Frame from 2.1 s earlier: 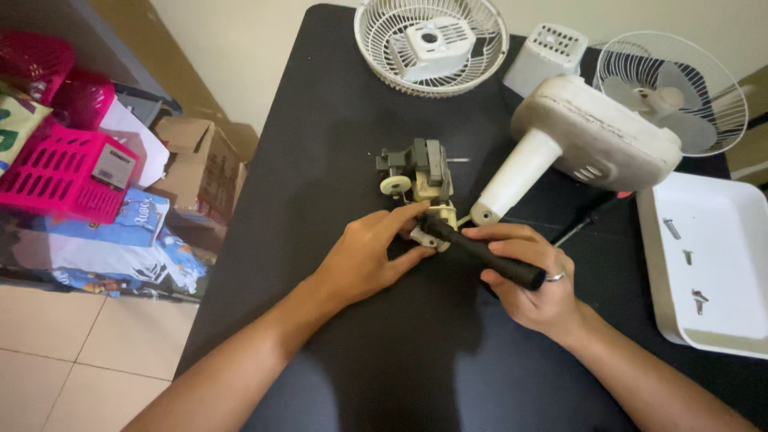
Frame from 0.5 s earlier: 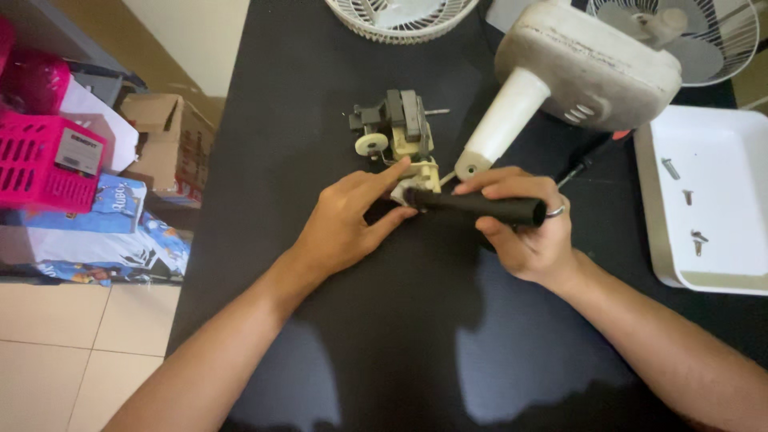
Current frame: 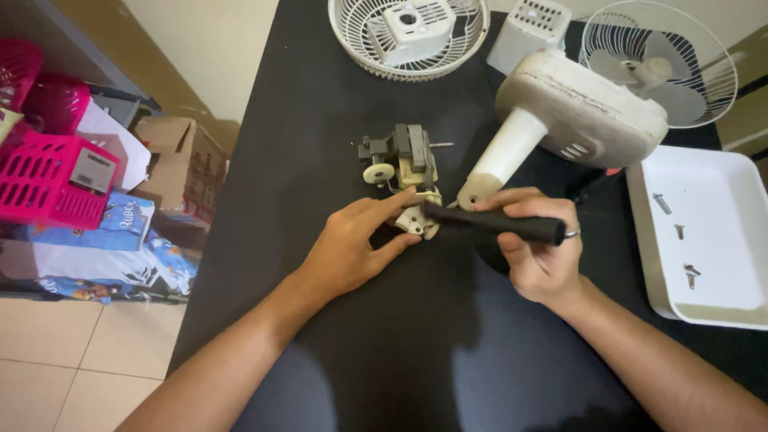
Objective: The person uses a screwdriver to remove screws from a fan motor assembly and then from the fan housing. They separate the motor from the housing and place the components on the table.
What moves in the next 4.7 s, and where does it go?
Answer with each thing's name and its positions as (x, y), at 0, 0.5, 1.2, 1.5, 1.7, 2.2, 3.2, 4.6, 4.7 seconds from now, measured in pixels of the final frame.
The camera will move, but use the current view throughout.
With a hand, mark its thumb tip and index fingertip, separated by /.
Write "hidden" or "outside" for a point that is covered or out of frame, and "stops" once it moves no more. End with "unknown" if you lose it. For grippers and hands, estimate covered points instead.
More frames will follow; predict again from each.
black cleaning brush: (493, 222) (482, 224) (505, 214) (500, 218) (493, 201) (488, 179) (461, 153) (476, 148) (476, 146)
right hand: (501, 237)/(518, 208) (488, 240)/(505, 213) (512, 230)/(534, 203) (506, 232)/(526, 208) (495, 219)/(514, 200) (498, 182)/(515, 156) (469, 146)/(479, 120) (481, 136)/(491, 117) (489, 131)/(500, 112)

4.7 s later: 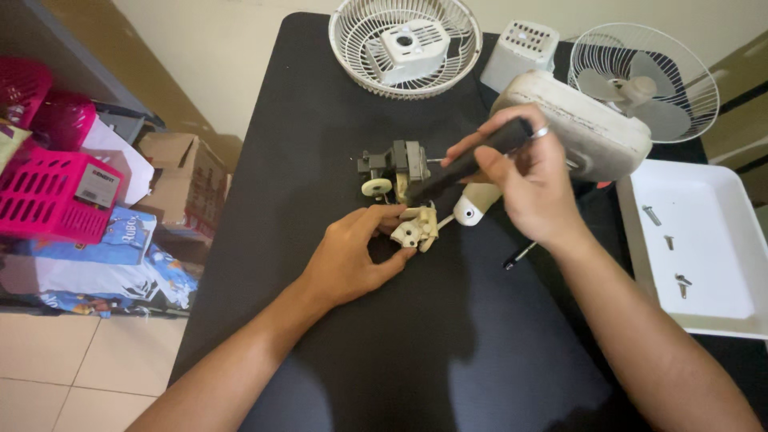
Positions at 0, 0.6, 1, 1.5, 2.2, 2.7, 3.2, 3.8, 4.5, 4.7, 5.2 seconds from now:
black cleaning brush: (469, 163) (480, 158) (459, 166) (466, 174) (460, 202) (482, 187) (457, 207) (472, 192) (451, 204) (450, 205) (482, 185)
right hand: (482, 149)/(491, 132) (495, 143)/(503, 125) (467, 163)/(474, 140) (468, 172)/(475, 149) (463, 196)/(467, 179) (479, 183)/(484, 165) (459, 201)/(462, 181) (477, 184)/(482, 166) (455, 202)/(458, 182) (452, 204)/(455, 186) (485, 175)/(494, 159)

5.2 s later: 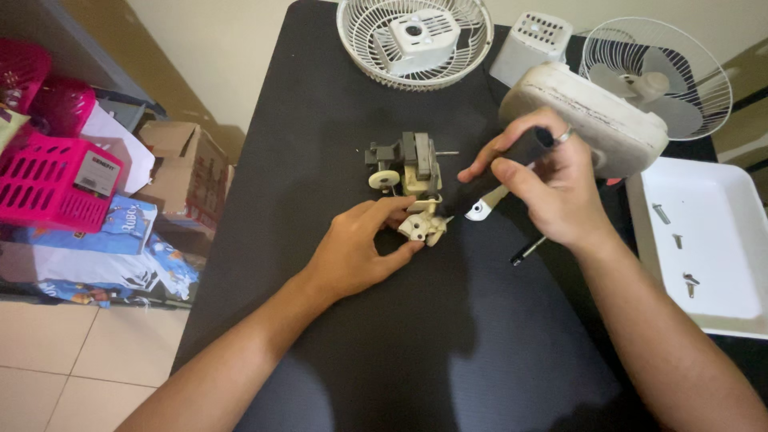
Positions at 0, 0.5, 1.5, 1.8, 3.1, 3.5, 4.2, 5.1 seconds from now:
black cleaning brush: (496, 174) (483, 152) (445, 113) (454, 112) (456, 133) (446, 158) (450, 160) (457, 126)
left hand: (418, 245)/(415, 198) (418, 235)/(419, 198) (398, 185)/(389, 142) (399, 183)/(390, 140) (397, 184)/(389, 142) stops
right hand: (499, 164)/(509, 148) (487, 154)/(502, 132) (438, 108)/(452, 90) (452, 116)/(461, 99) (447, 128)/(459, 115) (433, 154)/(443, 144) (435, 154)/(447, 144) (444, 129)/(461, 114)

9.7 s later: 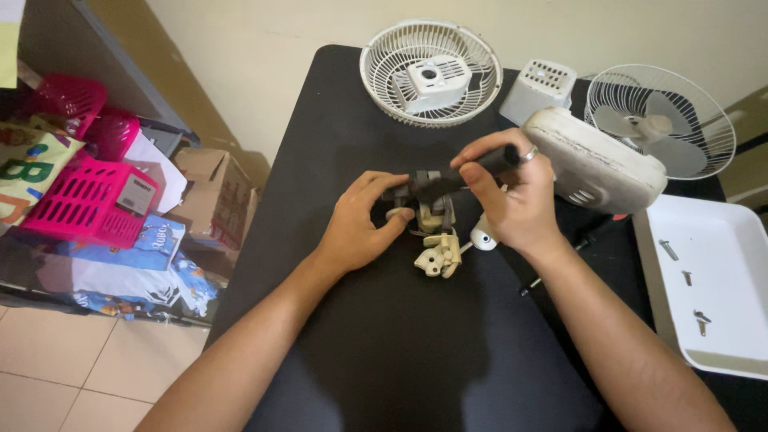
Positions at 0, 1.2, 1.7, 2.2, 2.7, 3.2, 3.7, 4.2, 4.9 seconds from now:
black cleaning brush: (468, 172) (466, 188) (466, 193) (459, 172) (442, 185) (435, 192) (438, 191) (440, 189) (438, 184)
right hand: (463, 167)/(471, 156) (455, 180)/(464, 173) (454, 180)/(464, 178) (452, 171)/(462, 156) (433, 191)/(444, 169) (424, 202)/(437, 179) (422, 202)/(440, 175) (428, 197)/(443, 171) (434, 189)/(440, 169)

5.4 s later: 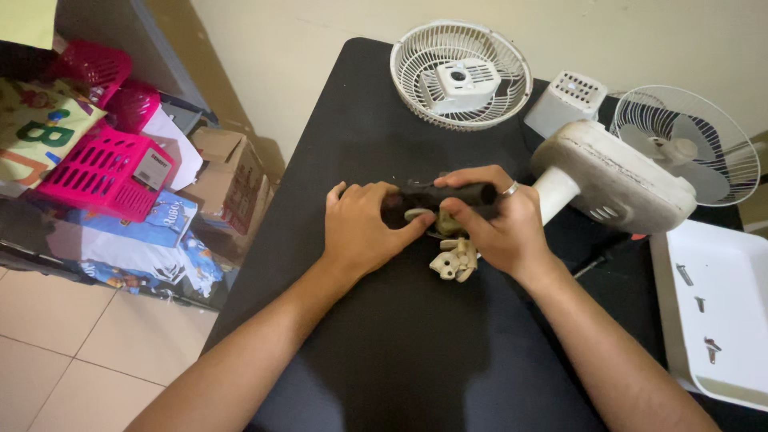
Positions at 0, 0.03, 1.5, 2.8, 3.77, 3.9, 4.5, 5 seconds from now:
black cleaning brush: (445, 197) (445, 196) (441, 197) (452, 193) (461, 194) (460, 196) (453, 195) (463, 199)
left hand: (428, 220)/(396, 202) (428, 219)/(396, 202) (426, 214)/(399, 204) (427, 216)/(402, 204) (428, 217)/(402, 204) (430, 217)/(402, 204) (425, 218)/(401, 173) (427, 220)/(409, 186)
right hand: (442, 202)/(454, 179) (443, 201)/(455, 178) (440, 203)/(453, 182) (450, 195)/(463, 176) (448, 196)/(467, 174) (443, 199)/(464, 179) (437, 204)/(457, 179) (444, 202)/(470, 182)

